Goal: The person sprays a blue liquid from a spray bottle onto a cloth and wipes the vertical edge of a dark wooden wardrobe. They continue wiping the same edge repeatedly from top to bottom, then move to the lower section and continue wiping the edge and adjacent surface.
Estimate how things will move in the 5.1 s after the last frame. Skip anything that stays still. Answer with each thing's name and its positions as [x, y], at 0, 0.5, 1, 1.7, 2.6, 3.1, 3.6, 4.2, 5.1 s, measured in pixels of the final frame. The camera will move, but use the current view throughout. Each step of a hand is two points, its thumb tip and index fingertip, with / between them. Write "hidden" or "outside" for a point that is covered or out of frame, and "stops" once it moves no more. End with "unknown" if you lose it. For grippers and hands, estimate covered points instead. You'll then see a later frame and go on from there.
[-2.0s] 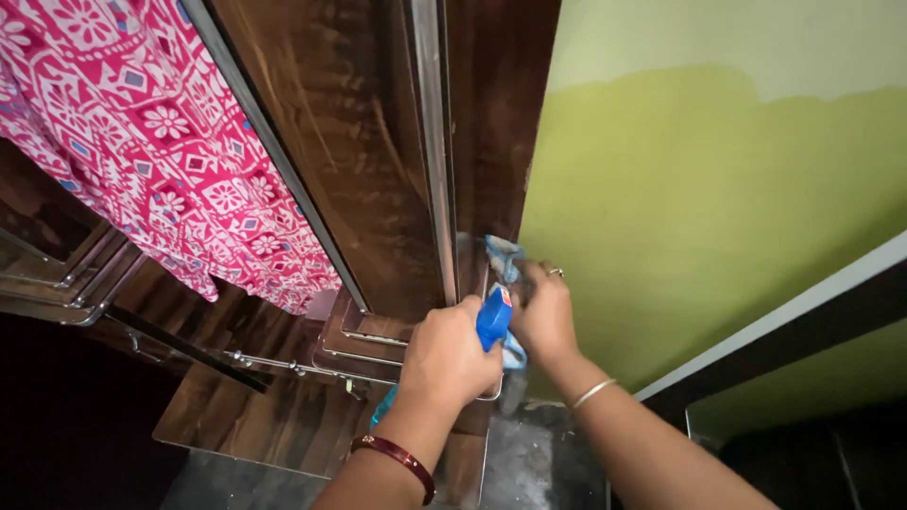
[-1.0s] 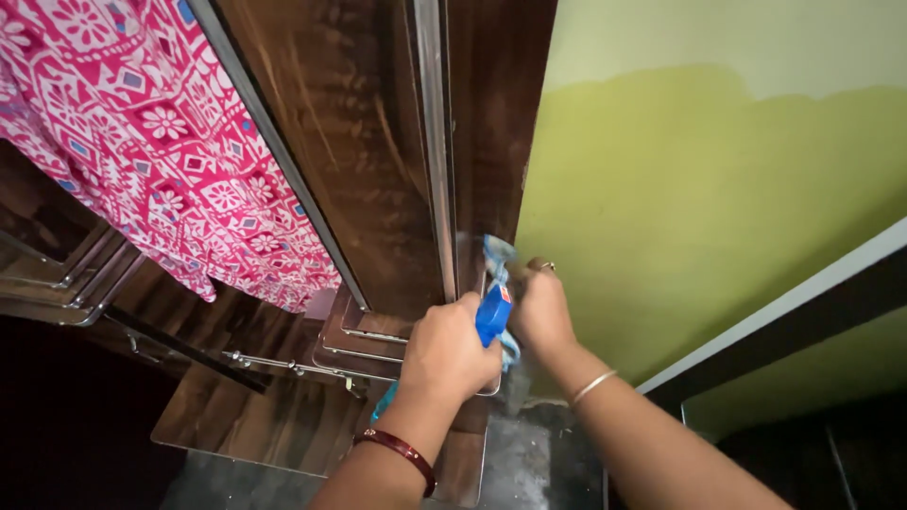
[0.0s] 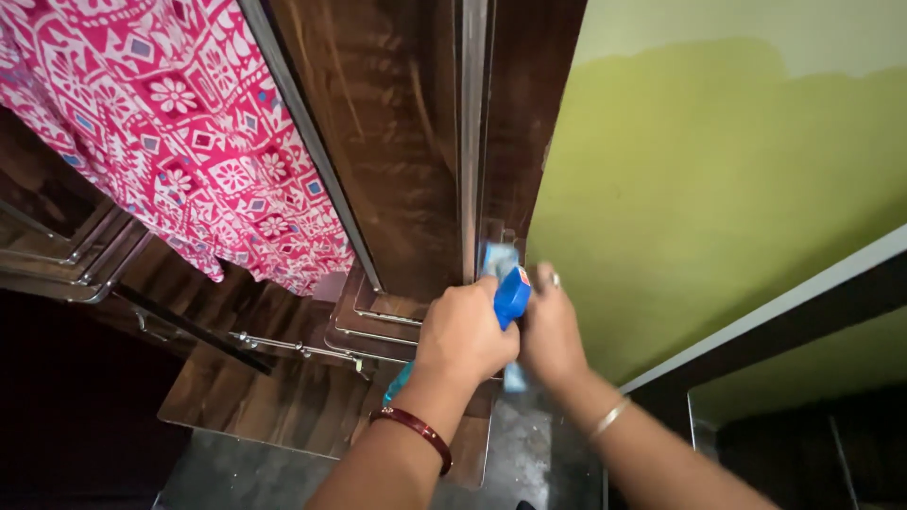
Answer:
blue and white cloth: [500, 266] [499, 270] [504, 254] [507, 252] [502, 254] [501, 255] [503, 242] stops
right hand: [510, 308]/[512, 291] [510, 321]/[504, 293] [525, 322]/[513, 271] [512, 313]/[508, 261] [513, 323]/[506, 274] [512, 321]/[504, 274] [509, 303]/[509, 250] stops

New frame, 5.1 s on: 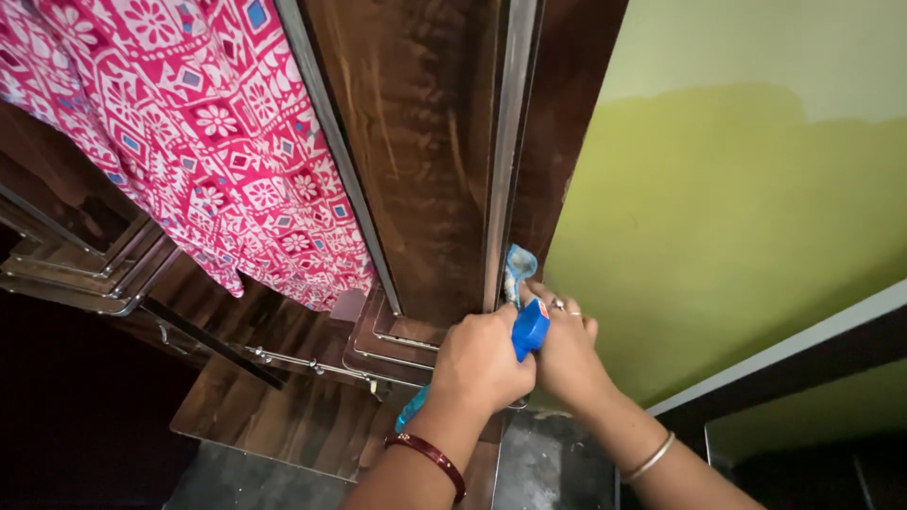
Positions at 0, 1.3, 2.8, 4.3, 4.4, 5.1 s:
blue and white cloth: [519, 272] [524, 257] [521, 253] [528, 256] [527, 273] [530, 262]
right hand: [522, 331]/[523, 281] [526, 320]/[527, 271] [524, 320]/[528, 265] [536, 316]/[531, 272] [530, 330]/[528, 286] [532, 319]/[531, 272]

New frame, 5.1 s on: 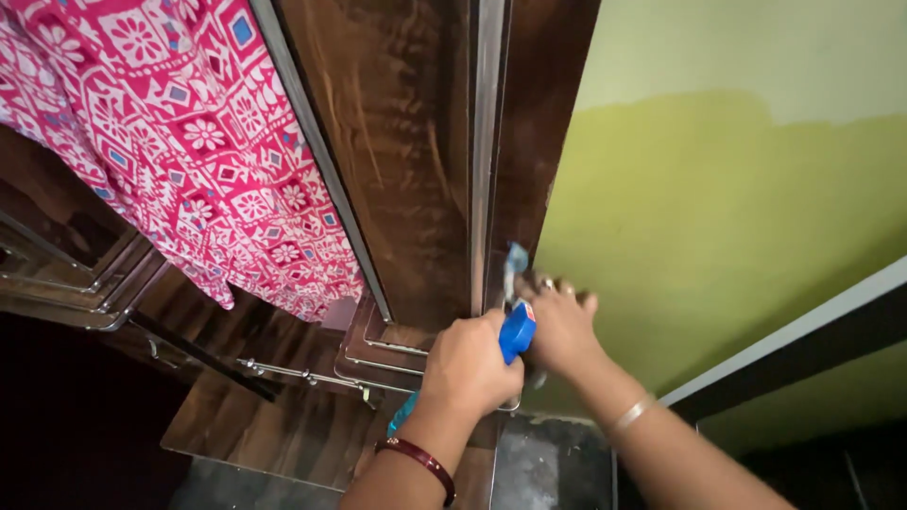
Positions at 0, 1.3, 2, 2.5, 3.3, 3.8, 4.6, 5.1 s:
blue and white cloth: [514, 271] [512, 279] [511, 278] [511, 277] [512, 276] [511, 275] [519, 291] [522, 294]
right hand: [519, 327]/[517, 280] [518, 334]/[515, 288] [517, 329]/[513, 289] [517, 329]/[514, 289] [521, 329]/[514, 284] [525, 340]/[518, 287] [528, 354]/[530, 321] [535, 351]/[534, 325]

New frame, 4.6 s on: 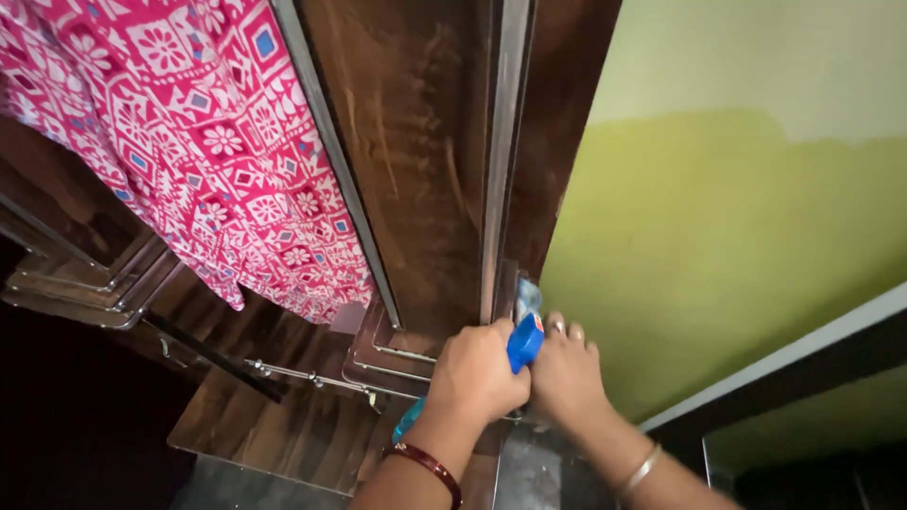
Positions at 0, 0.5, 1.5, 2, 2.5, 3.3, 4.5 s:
blue and white cloth: [527, 300] [530, 304] [530, 299] [531, 296] [530, 294] [515, 290] [516, 286]
right hand: [535, 364]/[538, 331] [542, 361]/[542, 335] [544, 358]/[540, 342] [543, 360]/[537, 338] [541, 355]/[534, 332] [522, 339]/[513, 293] [528, 331]/[519, 288]

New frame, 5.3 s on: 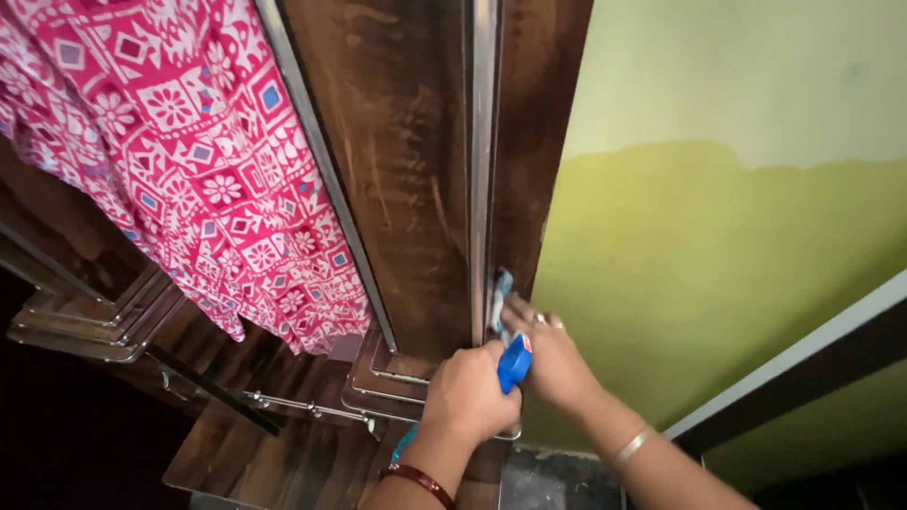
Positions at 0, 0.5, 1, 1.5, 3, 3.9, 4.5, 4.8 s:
blue spray bottle: [503, 371] [461, 389] [391, 374] [390, 377] [367, 371] stops
blue and white cloth: [500, 305] [502, 347] [497, 398] [499, 406] [484, 404] stops
left hand: [509, 387]/[500, 367] [471, 400]/[464, 379] [408, 384]/[393, 363] [404, 387]/[389, 365] [398, 379]/[362, 370] [396, 385]/[363, 371] [395, 387]/[359, 349] [398, 386]/[366, 363]
right hand: [510, 354]/[502, 311] [528, 384]/[501, 335] [462, 436]/[431, 396] [447, 429]/[431, 406] [463, 434]/[441, 410] [440, 434]/[423, 409] [439, 435]/[423, 413] [491, 441]/[465, 410]

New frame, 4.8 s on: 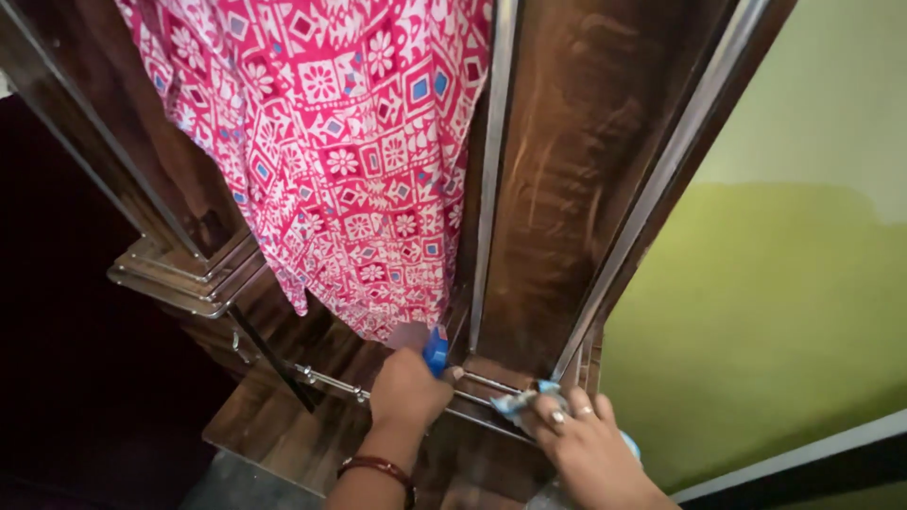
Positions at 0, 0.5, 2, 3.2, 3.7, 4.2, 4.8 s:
blue spray bottle: [432, 361] [430, 359] [430, 357] [439, 371] [435, 357] [443, 323] [442, 293]
blue and white cloth: [536, 407] [537, 407] [545, 420] [472, 351] [490, 333] [500, 283] [473, 228]
left hand: [459, 378]/[426, 352] [459, 371]/[426, 367] [458, 372]/[421, 364] [459, 391]/[443, 366] [456, 371]/[440, 348] [464, 341]/[456, 309] [463, 304]/[456, 280]
right hand: [549, 444]/[522, 410] [559, 450]/[533, 419] [494, 446]/[476, 415] [507, 395]/[478, 348] [525, 362]/[491, 316] [524, 301]/[505, 248] [503, 246]/[479, 194]

